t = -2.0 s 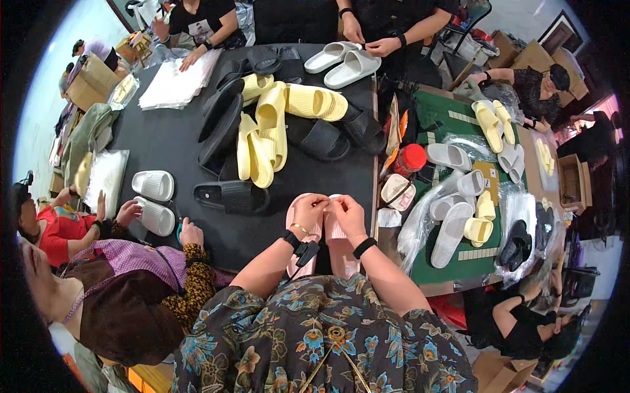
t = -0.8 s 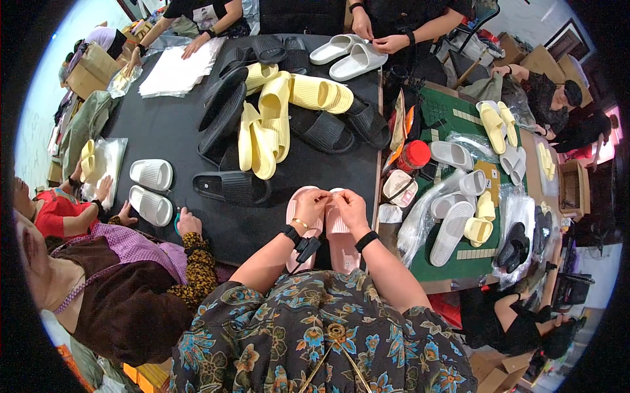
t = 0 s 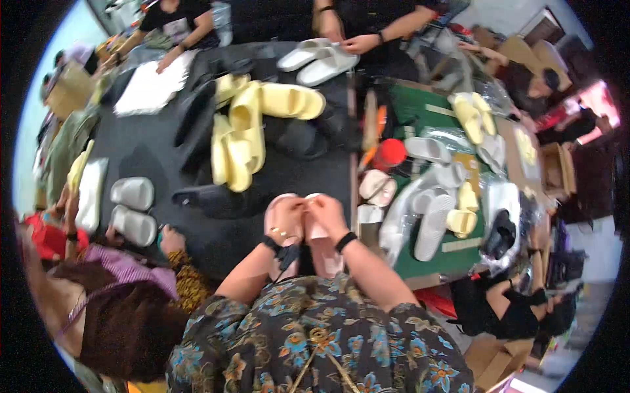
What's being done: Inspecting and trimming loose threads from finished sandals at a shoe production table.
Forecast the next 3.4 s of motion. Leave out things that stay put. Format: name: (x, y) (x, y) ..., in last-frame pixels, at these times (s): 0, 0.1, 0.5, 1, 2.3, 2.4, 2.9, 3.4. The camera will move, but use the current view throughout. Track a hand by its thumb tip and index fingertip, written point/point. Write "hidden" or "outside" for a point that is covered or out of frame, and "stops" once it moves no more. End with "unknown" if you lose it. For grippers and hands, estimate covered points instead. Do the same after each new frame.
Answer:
pink sandal: (282, 237) (278, 240) (283, 237) (278, 236) (281, 237) (281, 237) (434, 172) (422, 166)
pink sandal: (322, 239) (315, 239) (317, 242) (312, 242) (318, 235) (326, 235) (458, 180) (444, 178)
yellow sandal: (237, 159) (237, 159) hidden hidden (227, 158) (222, 160) (211, 178) (263, 216)
yellow sandal: (220, 150) (220, 150) hidden hidden (216, 146) (217, 144) (254, 166) (324, 235)
left hand: (302, 205)/(303, 201) (294, 207)/(296, 204) (294, 207)/(296, 204) (288, 206)/(290, 203) (220, 185)/(213, 166) (209, 181)/(203, 165) (187, 186)/(186, 179) (232, 209)/(234, 202)
right hand: (310, 202)/(310, 203) (302, 204)/(303, 205) (303, 202)/(303, 204) (297, 204)/(297, 206) (330, 237)/(331, 215) (341, 234)/(341, 217) (454, 196)/(468, 187) (355, 229)/(351, 224)

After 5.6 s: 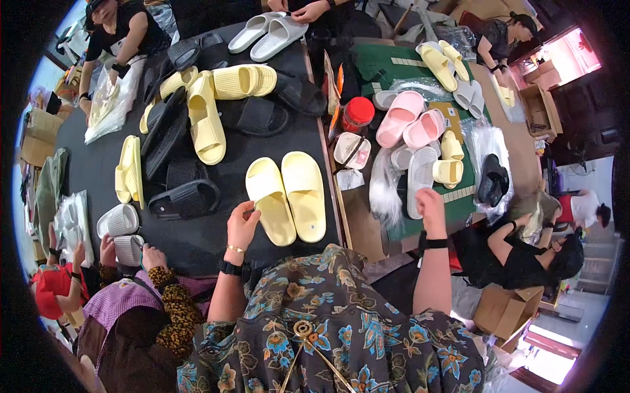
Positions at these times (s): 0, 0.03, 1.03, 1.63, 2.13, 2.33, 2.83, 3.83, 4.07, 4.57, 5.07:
thin plastic tie: hidden hidden hidden hidden hidden hidden (238, 200) (221, 205) (230, 213) (328, 197) hidden
left hand: (258, 211)/(252, 203) (258, 211)/(252, 203) (302, 214)/(304, 204) (366, 220)/(369, 216) (365, 221)/(364, 220) (357, 212)/(357, 214) (253, 204)/(262, 204) (249, 215)/(258, 213) (258, 221)/(267, 222) (283, 214)/(292, 214) (281, 227)/(283, 234)
right hand: (415, 198)/(414, 200) (420, 196)/(419, 198) (382, 230)/(386, 234) (374, 221)/(374, 225) (378, 207)/(377, 187) (379, 203)/(378, 184) (384, 190)/(378, 176) (328, 203)/(324, 196) (314, 212)/(308, 207) (317, 219)/(309, 211) (323, 194)/(321, 197)

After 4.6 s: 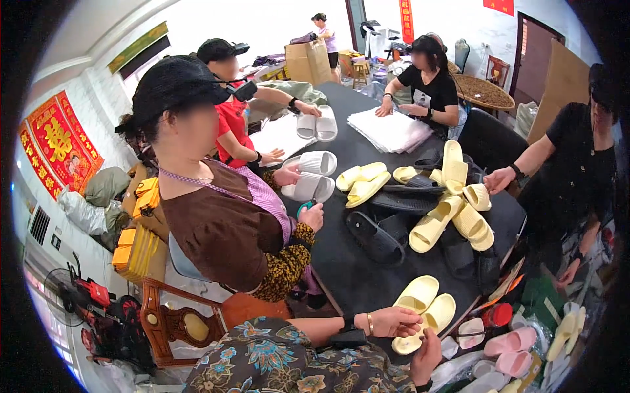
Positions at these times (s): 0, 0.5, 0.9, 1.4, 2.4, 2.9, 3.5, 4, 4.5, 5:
left hand: (416, 316)/(419, 323) (394, 322)/(387, 326) (395, 320)/(388, 325) (400, 314)/(398, 302) (405, 321)/(416, 318) (399, 315)/(398, 317) (407, 308)/(402, 314) (402, 305)/(403, 299) (393, 318)/(395, 317) (410, 314)/(406, 312)
right hand: (425, 340)/(427, 332) (432, 336)/(428, 336) (424, 335)/(421, 333) (419, 331)/(424, 324) (418, 331)/(424, 324) (416, 331)/(419, 325) stops

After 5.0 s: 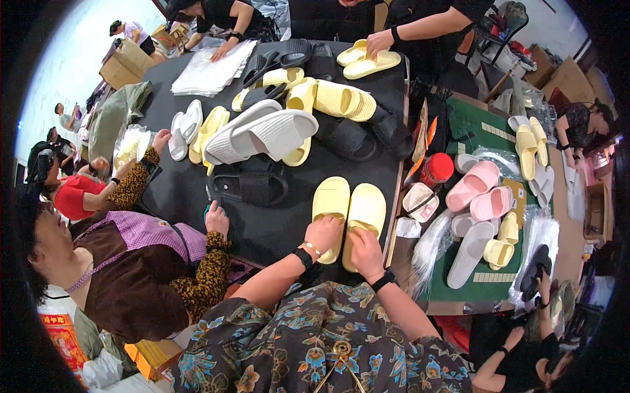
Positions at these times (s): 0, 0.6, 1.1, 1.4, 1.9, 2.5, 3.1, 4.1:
yellow sandal: (364, 222) (364, 221) (362, 222) (361, 226) (365, 234) (366, 252) stops
left hand: (341, 225)/(336, 225) (339, 226)/(337, 223) (344, 230)/(345, 225) (343, 227)/(344, 223) (347, 231)/(348, 225) (347, 227)/(349, 215) stops
right hand: (356, 242)/(353, 233) (355, 238)/(354, 226) (360, 240)/(358, 229) (363, 191)/(362, 181) (361, 193)/(362, 192) (358, 217)/(358, 216) stops

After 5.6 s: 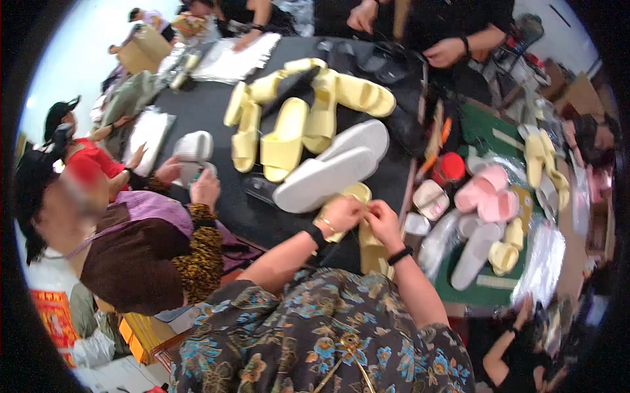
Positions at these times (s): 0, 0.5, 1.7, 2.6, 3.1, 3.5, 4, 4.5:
yellow sandal: (344, 210) (352, 211) (355, 208) (359, 208) (347, 211) (340, 211) (338, 225) (519, 205)
yellow sandal: (374, 246) (380, 245) (386, 240) (388, 245) (379, 246) (372, 244) (385, 242) (538, 215)
light gray sandal: (356, 140) (356, 140) (356, 140) (356, 140) (356, 140) (356, 140) (357, 143) (363, 169)
light gray sandal: (325, 180) (325, 180) (325, 180) (325, 180) (325, 180) (325, 180) (331, 176) (345, 202)
left hand: (364, 213)/(360, 213) (369, 214)/(364, 211) (370, 215)/(367, 213) (373, 216)/(371, 214) (366, 216)/(363, 213) (362, 221)/(361, 217) (322, 184)/(315, 152) (331, 209)/(330, 188)
right hand: (366, 213)/(369, 206) (373, 214)/(375, 208) (373, 213)/(375, 207) (376, 216)/(378, 216) (370, 216)/(372, 215) (364, 219)/(363, 217) (395, 238)/(400, 227) (522, 211)/(537, 200)

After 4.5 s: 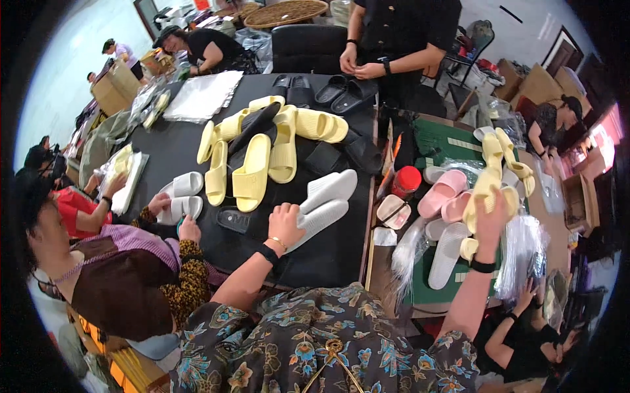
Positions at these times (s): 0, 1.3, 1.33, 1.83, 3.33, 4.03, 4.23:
yellow sandal: (481, 199) (488, 210) stops
light gray sandal: (327, 191) (342, 221) (342, 222) (334, 239) stops
light gray sandal: (313, 222) (321, 248) (321, 247) (302, 219) (302, 238) stops
left hand: (301, 230)/(298, 211) (324, 237)/(339, 222) (326, 237)/(338, 225) (328, 228)/(317, 231) (195, 216)/(196, 215) (192, 225)/(191, 224) (206, 234)/(206, 232)
right hand: (481, 201)/(494, 188) (364, 255)/(364, 262) (365, 255)/(365, 263) (425, 274)/(424, 276) (411, 274)/(411, 275) (412, 279)/(411, 280) (410, 282)/(407, 280)

